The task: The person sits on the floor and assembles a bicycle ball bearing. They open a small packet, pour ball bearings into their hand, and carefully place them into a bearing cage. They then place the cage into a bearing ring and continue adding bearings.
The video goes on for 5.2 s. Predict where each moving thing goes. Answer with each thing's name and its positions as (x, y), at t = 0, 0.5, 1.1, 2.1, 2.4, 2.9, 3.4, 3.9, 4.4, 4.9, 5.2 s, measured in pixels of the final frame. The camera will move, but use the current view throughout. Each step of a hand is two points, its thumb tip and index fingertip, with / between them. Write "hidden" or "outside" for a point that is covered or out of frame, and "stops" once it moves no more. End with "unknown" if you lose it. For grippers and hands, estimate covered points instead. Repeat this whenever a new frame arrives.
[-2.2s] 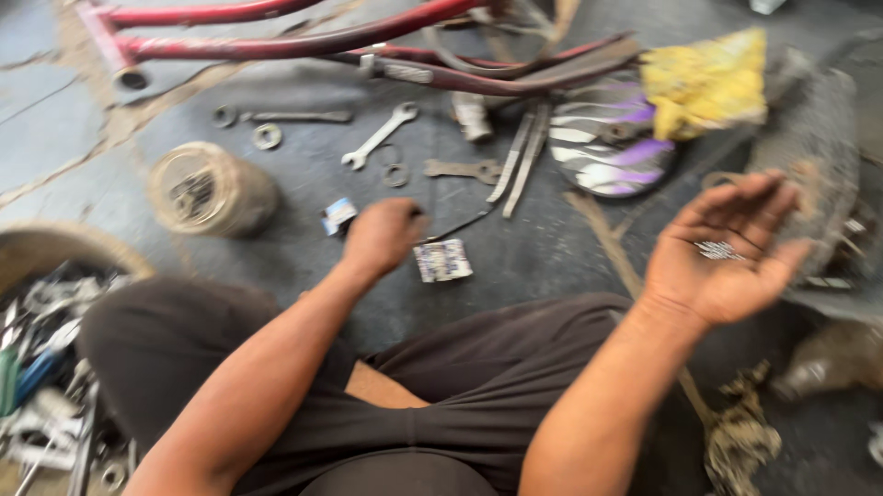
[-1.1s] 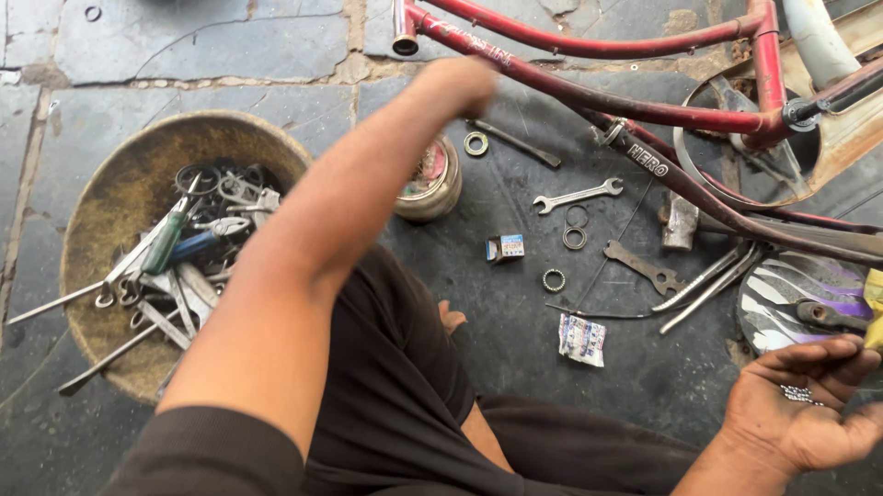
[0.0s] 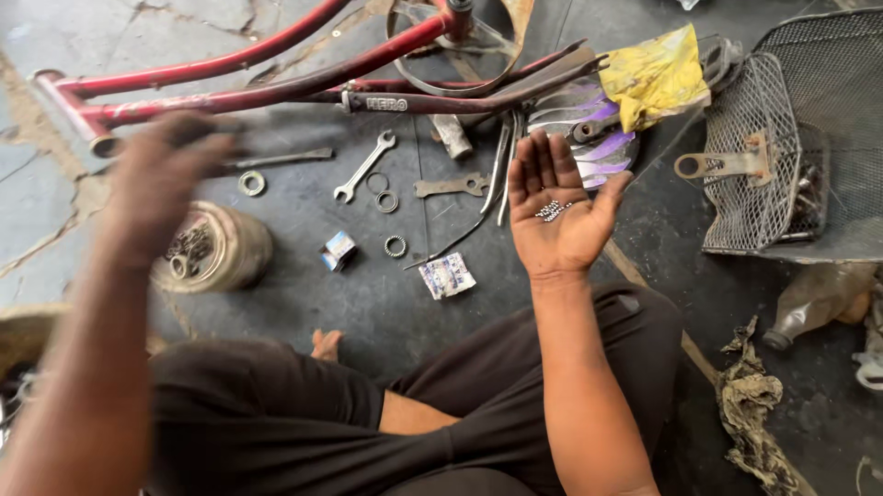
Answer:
steel bearing ring (being filled with balls): (316, 186) (459, 216) (480, 233) (459, 211) (458, 209) (457, 208) (464, 215) (467, 224) (479, 221) (484, 225) (474, 212)
handful of small steel balls: (552, 211) (487, 231) (493, 236) (484, 236) (485, 235) (483, 236) (490, 231) (488, 234) (493, 231) (492, 232) (486, 236)
left hand: (229, 144)/(238, 137) (455, 232)/(458, 226) (475, 254)/(474, 239) (446, 220)/(450, 219) (447, 218)/(450, 217) (447, 217)/(449, 218) (458, 222)/(460, 220) (461, 226)/(462, 229) (475, 238)/(473, 228) (480, 243)/(479, 232) (465, 229)/(467, 220)
right hand: (633, 172)/(559, 139) (565, 183)/(471, 161) (560, 191)/(475, 173) (479, 207)/(478, 173) (482, 207)/(477, 171) (474, 210)/(472, 168) (504, 186)/(483, 170) (527, 180)/(476, 174) (537, 179)/(480, 168) (531, 179)/(471, 171) (518, 182)/(475, 172)

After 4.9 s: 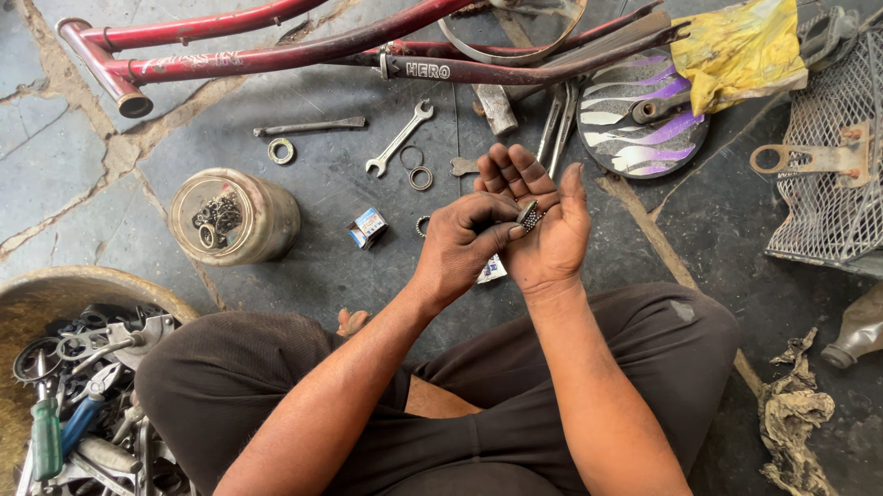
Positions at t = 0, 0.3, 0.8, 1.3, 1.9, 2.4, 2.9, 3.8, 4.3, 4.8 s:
steel bearing ring (being filled with balls): (527, 214) (518, 199) (501, 190) (494, 188) (494, 189) (499, 207) (517, 212) (508, 197) (496, 192) (498, 192)
handful of small steel balls: (534, 220) (527, 224) (521, 224) (515, 225) (514, 226) (524, 223) stops
left hand: (519, 231)/(520, 219) (505, 215)/(507, 205) (485, 200)/(485, 201) (483, 197)/(484, 201) (485, 199)/(485, 204) (493, 199)/(496, 207) (506, 217)/(510, 211) (490, 200)/(495, 201) (476, 192)/(478, 197) (480, 195)/(482, 199)
right hand: (583, 164)/(517, 152) (568, 167)/(521, 153) (523, 186)/(518, 151) (515, 192)/(510, 152) (514, 188)/(510, 154) (586, 166)/(518, 156) (598, 169)/(519, 148) (577, 167)/(517, 154) (524, 181)/(514, 155) (564, 171)/(518, 157)

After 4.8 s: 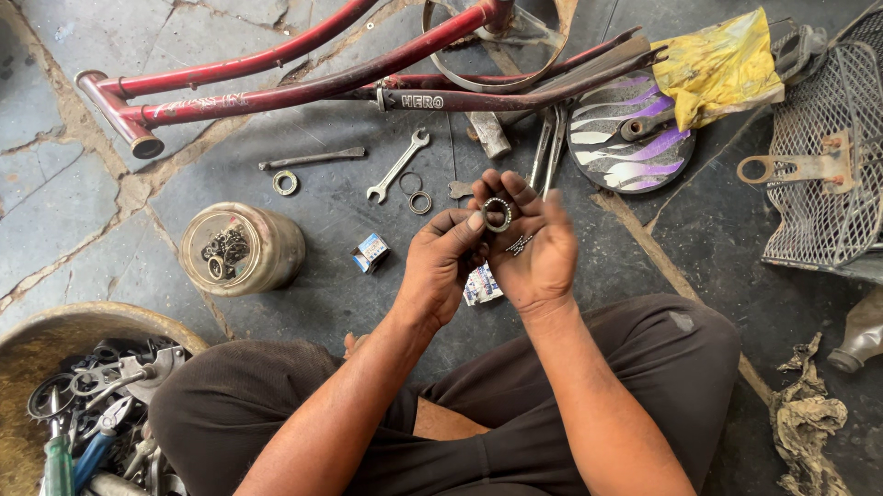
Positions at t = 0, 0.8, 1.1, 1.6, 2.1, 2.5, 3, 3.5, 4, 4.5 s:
steel bearing ring (being filled with balls): (495, 214) (513, 231) (518, 234) (523, 240) (495, 213) (496, 214) (493, 213) (524, 236) (504, 225) (502, 227)
left hand: (478, 217)/(480, 221) (502, 237)/(507, 230) (505, 242)/(508, 233) (509, 248)/(512, 239) (472, 212)/(482, 212) (473, 213)/(483, 213) (472, 214)/(479, 213) (510, 252)/(512, 241) (499, 237)/(500, 231) (495, 240)/(493, 236)
right hand: (557, 191)/(512, 180) (594, 186)/(515, 172) (589, 186)/(508, 173) (583, 185)/(500, 180) (530, 199)/(509, 176) (520, 206)/(511, 178) (512, 212)/(506, 177) (575, 190)/(510, 184) (571, 189)/(504, 186) (594, 185)/(525, 175)

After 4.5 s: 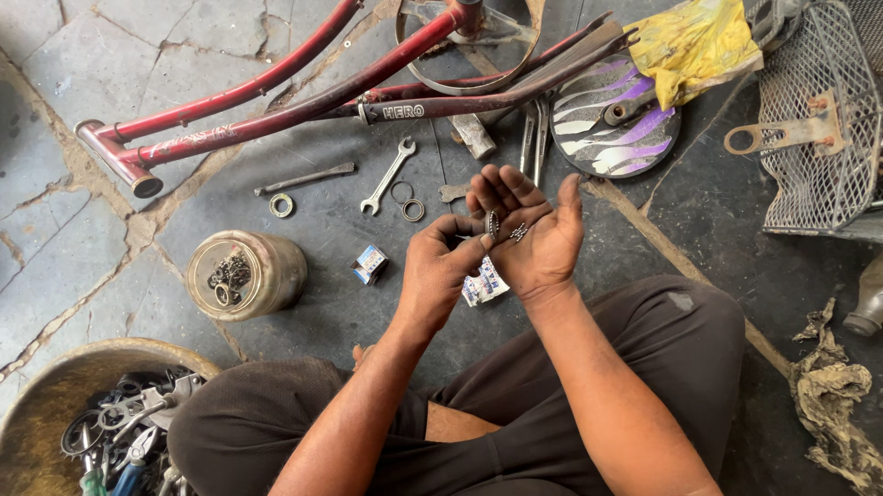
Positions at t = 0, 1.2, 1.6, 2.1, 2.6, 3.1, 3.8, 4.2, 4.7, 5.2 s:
steel bearing ring (being filled with balls): (493, 225) (507, 235) (503, 231) (484, 212) (474, 212) (478, 215) (474, 215) (482, 216) (486, 227) (496, 233)
handful of small steel balls: (520, 231) (514, 240) (510, 238) (510, 236) (505, 240) (505, 242) (503, 242) (507, 239) stops
left hand: (486, 239)/(486, 235) (494, 249)/(499, 233) (492, 242)/(496, 232) (465, 218)/(471, 216) (456, 216)/(461, 214) (459, 219)/(461, 214) (456, 219)/(457, 215) (469, 223)/(471, 217) (472, 225)/(481, 223) (483, 232)/(488, 233)
right hand: (579, 174)/(508, 172) (565, 173)/(479, 179) (557, 173)/(481, 179) (513, 204)/(493, 178) (496, 213)/(488, 184) (501, 207)/(492, 185) (495, 212)/(487, 189) (542, 185)/(491, 188) (577, 174)/(499, 178) (576, 174)/(494, 179)

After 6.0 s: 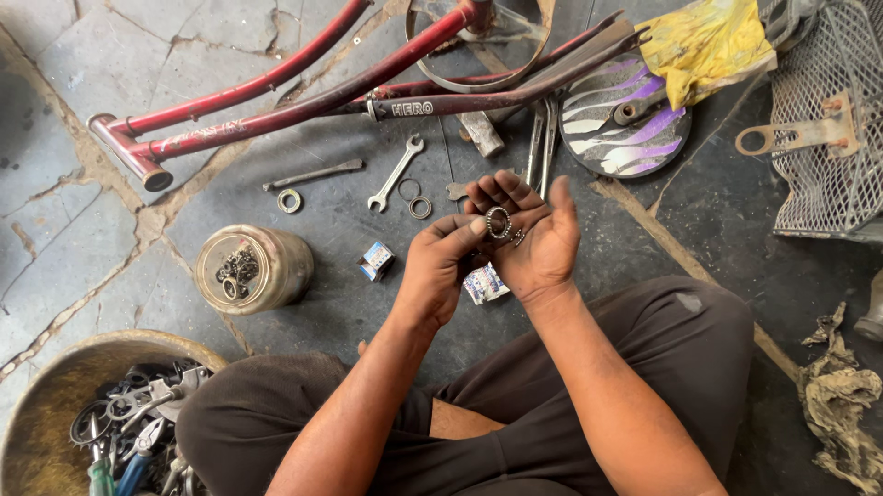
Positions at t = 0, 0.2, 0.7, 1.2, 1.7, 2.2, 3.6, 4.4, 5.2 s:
steel bearing ring (being filled with balls): (498, 223) (490, 215) (482, 211) (482, 212) (482, 210) (479, 210) hidden (435, 226) (431, 226)
handful of small steel balls: (519, 236) (518, 235) (516, 235) (514, 237) (517, 235) (515, 237) (583, 186) (559, 197) (556, 198)
left hand: (479, 221)/(486, 221) (466, 215)/(476, 216) (460, 210)/(471, 213) (461, 210)/(472, 213) (463, 212)/(473, 212) (463, 211)/(472, 214) (400, 166)/(405, 173) (447, 202)/(439, 206) (419, 200)/(414, 205)
right hand: (566, 177)/(502, 178) (530, 194)/(503, 175) (507, 206)/(501, 172) (505, 208)/(500, 170) (509, 207)/(502, 171) (507, 209)/(497, 171) (603, 130)/(589, 111) (576, 146)/(556, 129) (572, 148)/(554, 131)

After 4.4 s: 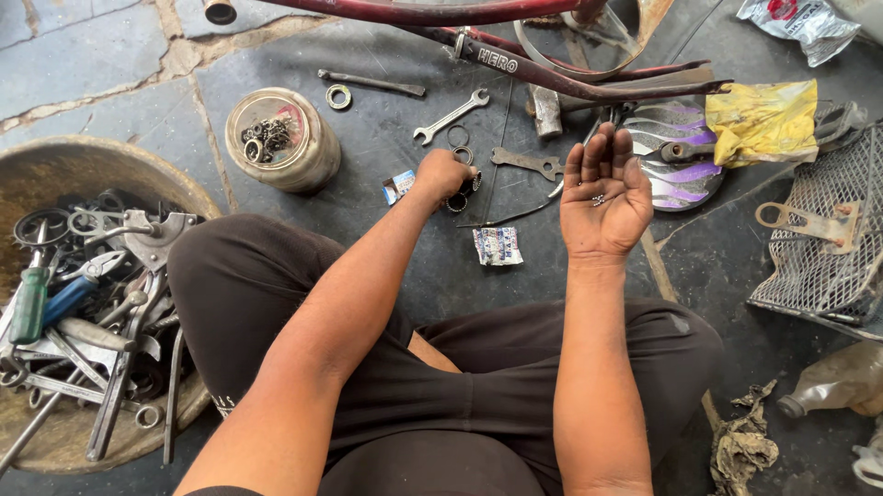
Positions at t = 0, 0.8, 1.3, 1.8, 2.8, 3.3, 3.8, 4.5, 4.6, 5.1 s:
handful of small steel balls: (599, 198) (596, 198) (632, 197) (628, 210) hidden hidden hidden hidden hidden hidden
small white and blue printed packet: (497, 245) (497, 245) (497, 245) (517, 235) (481, 161) (483, 175) (482, 166) (479, 167) (477, 166) (464, 198)
left hand: (482, 169)/(471, 171) (460, 154)/(451, 159) (491, 226)/(491, 207) (502, 231)/(507, 227) (469, 172)/(458, 161) (470, 185)/(468, 172) (469, 170)/(463, 161) (471, 170)/(468, 165) (470, 165)/(466, 147) (474, 152)/(487, 190)
right hand: (634, 158)/(625, 136) (630, 159)/(623, 136) (702, 159)/(674, 133) (701, 167)/(671, 141) (557, 157)/(531, 165) (523, 171)/(511, 158) (490, 176)/(490, 155) (492, 175)/(489, 166) (493, 176)/(490, 165) (490, 194)/(483, 180)

